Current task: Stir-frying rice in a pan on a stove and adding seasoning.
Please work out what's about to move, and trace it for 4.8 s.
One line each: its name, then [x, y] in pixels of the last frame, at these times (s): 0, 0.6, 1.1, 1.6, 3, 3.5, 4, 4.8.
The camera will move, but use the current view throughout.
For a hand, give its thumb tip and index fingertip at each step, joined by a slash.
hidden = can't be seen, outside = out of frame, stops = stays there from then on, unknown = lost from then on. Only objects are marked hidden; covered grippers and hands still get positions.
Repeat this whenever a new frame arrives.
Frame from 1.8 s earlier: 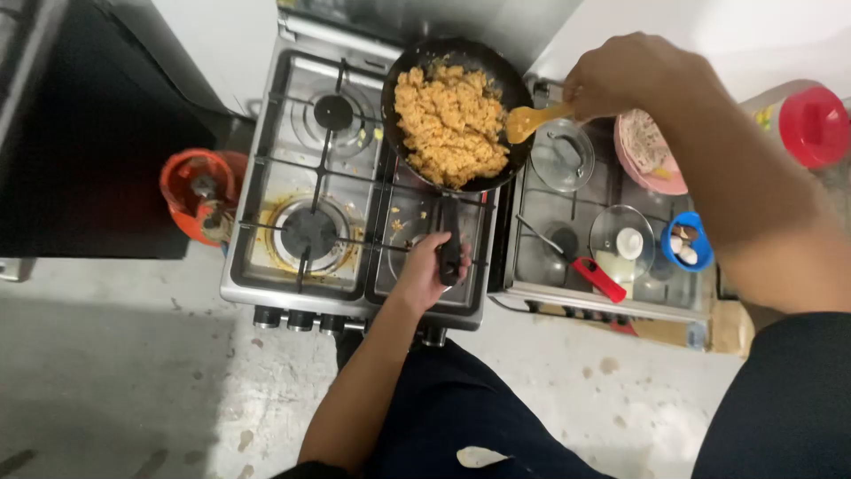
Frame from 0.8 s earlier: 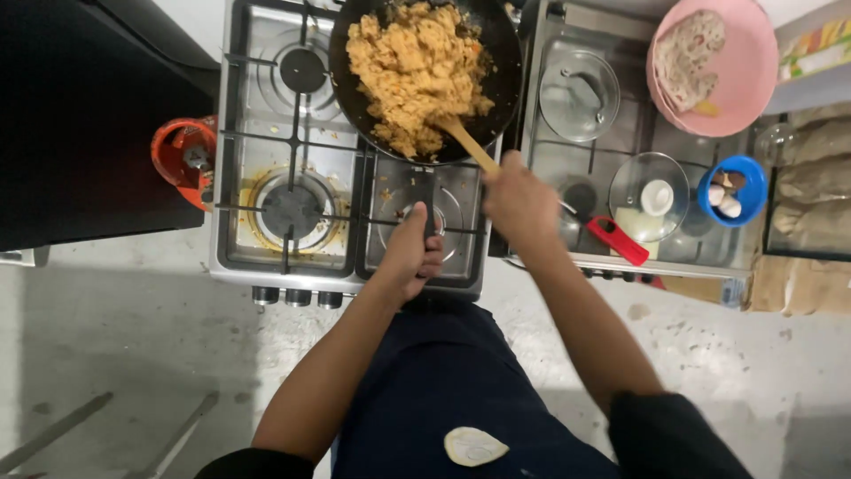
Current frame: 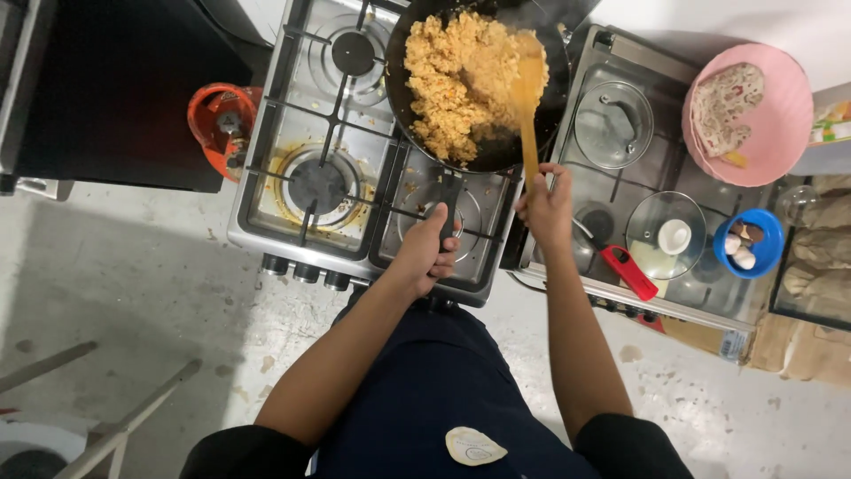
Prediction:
black frying pan with rice: [477, 80] [473, 84] [481, 89] [488, 91] [482, 103] [500, 110] [505, 114] [511, 99]
wooden spatula: [528, 113] [520, 121] [563, 80] [541, 68] [467, 109] [565, 41] [482, 92] [535, 95]
left hand: [440, 206]/[455, 229] [444, 208]/[439, 220] [428, 204]/[431, 219] [427, 199]/[419, 212] [419, 194]/[408, 214] [419, 199]/[408, 214] [420, 198]/[411, 217] [440, 207]/[433, 223]
right hand: [537, 175]/[539, 172] [551, 183]/[550, 158] [630, 112]/[630, 105] [581, 73]/[599, 71] [521, 102]/[497, 79] [661, 8]/[640, 2] [519, 51]/[491, 50] [593, 132]/[580, 110]

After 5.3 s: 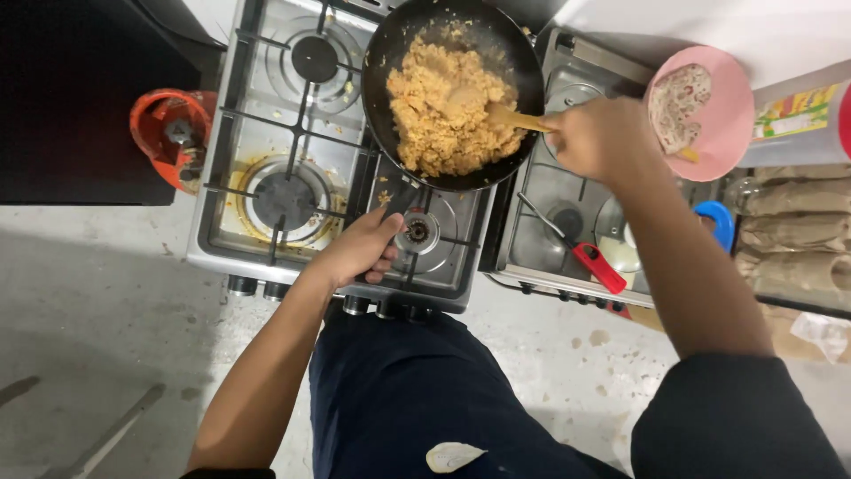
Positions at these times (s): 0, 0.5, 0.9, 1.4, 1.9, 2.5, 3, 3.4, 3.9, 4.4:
black frying pan with rice: [452, 96] [447, 86] [445, 85] [435, 85] [438, 78] [435, 88] [438, 90] [443, 90] [439, 73] [458, 80]
wooden spatula: [516, 118] [514, 119] [529, 93] [457, 100] [506, 139] [495, 160] [475, 175] [511, 159] [566, 178] [632, 200]
left hand: [399, 217]/[403, 231] [408, 216]/[415, 226] [406, 218]/[416, 229] [411, 220]/[416, 229] [408, 214]/[417, 226] [405, 215]/[416, 225] [405, 214]/[413, 224] [406, 216]/[412, 229] [388, 208]/[401, 213] [418, 214]/[427, 214]
right hand: [556, 142]/[541, 126] [578, 146]/[575, 138] [583, 151]/[584, 130] [496, 158]/[488, 134] [569, 177]/[562, 168] [549, 200]/[553, 200] [526, 197]/[530, 186] [570, 185]/[574, 172] unknown

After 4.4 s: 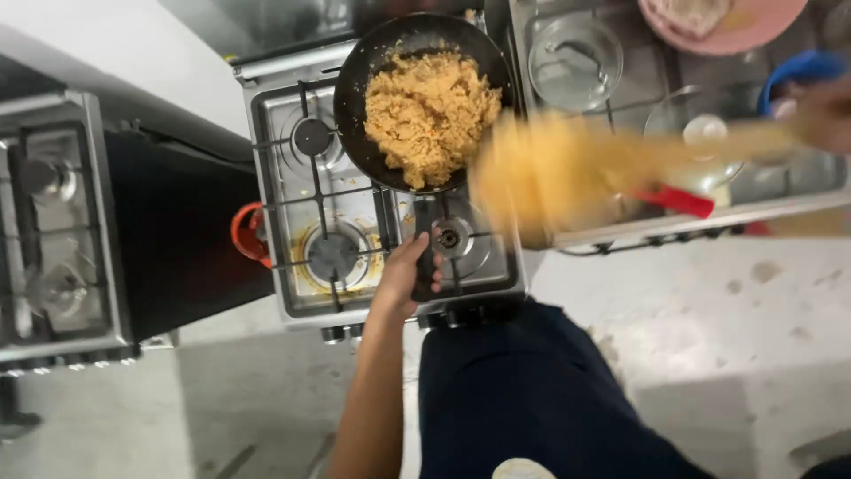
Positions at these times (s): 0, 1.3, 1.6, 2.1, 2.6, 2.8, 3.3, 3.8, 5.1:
wooden spatula: [618, 160] [487, 85] [488, 105] [459, 142] [458, 116] [478, 65] [478, 122] [434, 180] [505, 142]
right hand: [739, 129]/[739, 112] [545, 131]/[543, 109] [557, 141]/[527, 114] [559, 179]/[508, 150] [535, 134]/[496, 100] [568, 85]/[540, 63] [539, 141]/[501, 117] [503, 182]/[464, 155] [589, 166]/[572, 157]

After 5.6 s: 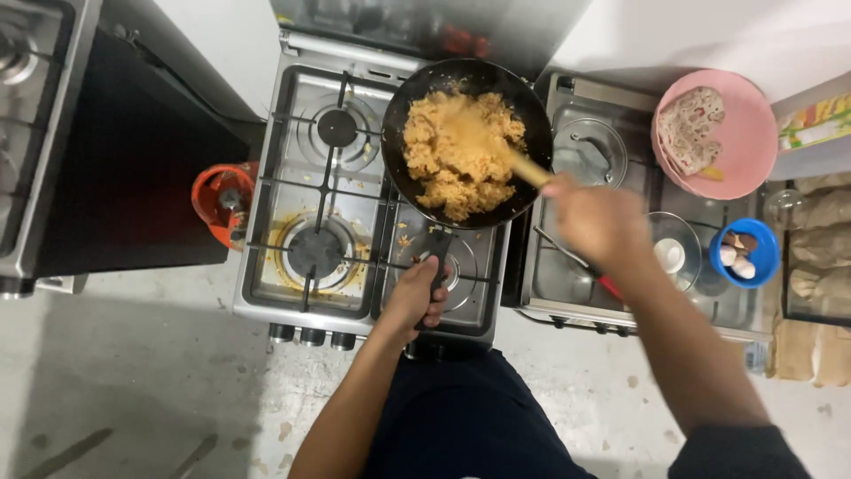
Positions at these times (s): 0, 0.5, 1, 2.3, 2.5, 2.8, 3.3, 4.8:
wooden spatula: [505, 154] [514, 186] [540, 115] [509, 147] [541, 162] [529, 205] [500, 170] [525, 190]
right hand: [556, 196]/[564, 193] [573, 231]/[569, 215] [600, 142]/[583, 118] [562, 186]/[537, 153] [605, 189]/[594, 174] [592, 225]/[576, 215] [535, 204]/[541, 200] [584, 216]/[568, 195]

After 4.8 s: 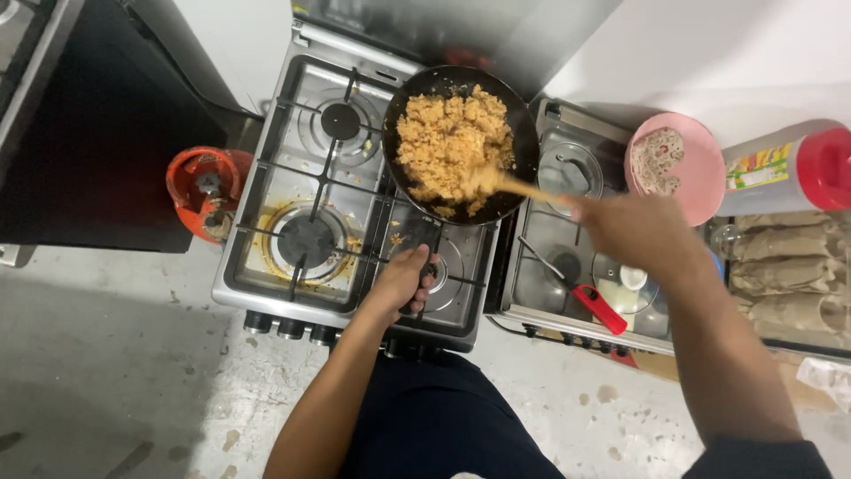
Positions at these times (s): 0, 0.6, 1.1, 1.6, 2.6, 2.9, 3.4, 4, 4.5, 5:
black frying pan with rice: [460, 146] [457, 143] [458, 142] [456, 140] [469, 151] [470, 148] [478, 137] [486, 150] [479, 155] [532, 233]
wooden spatula: [521, 189] [515, 186] [493, 204] [497, 141] [512, 193] [549, 188] [487, 160] [504, 174] [495, 209] [495, 209]
left hand: [424, 246]/[436, 262] [417, 243]/[431, 257] [416, 243]/[429, 257] [416, 244]/[428, 261] [413, 244]/[426, 259] [413, 245]/[425, 260] [416, 247]/[429, 264] [415, 247]/[425, 261] [397, 246]/[413, 260] [281, 304]/[305, 288]
right hand: [576, 214]/[561, 195] [591, 216]/[552, 185] [541, 234]/[523, 214] [531, 169]/[518, 150] [579, 221]/[543, 192] [623, 216]/[603, 200] [524, 209]/[531, 204] [525, 211]/[530, 212] [593, 254]/[608, 238] outside

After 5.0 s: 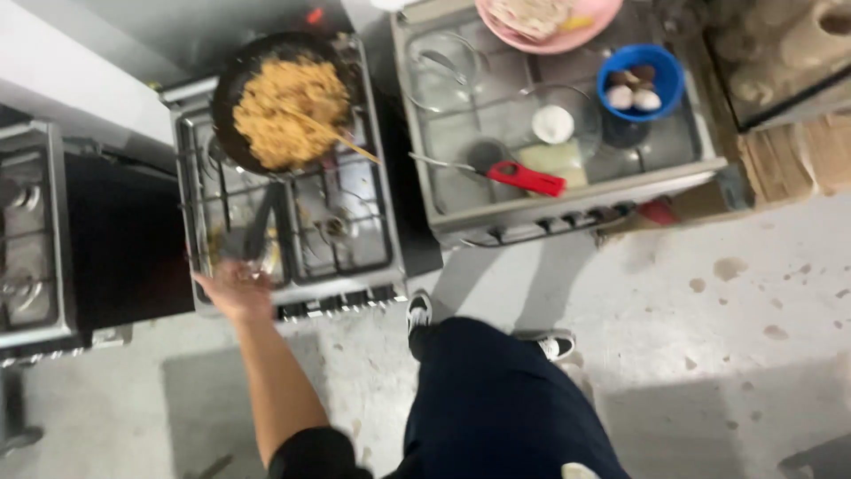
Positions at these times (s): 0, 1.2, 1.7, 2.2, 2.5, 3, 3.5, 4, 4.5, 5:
left hand: [198, 273]/[229, 258] [299, 245]/[297, 249] [625, 403]/[619, 399] [746, 397]/[732, 400] outside outside outside outside outside outside
right hand: [633, 459]/[639, 440] [643, 452]/[634, 455] outside outside outside outside outside outside outside outside

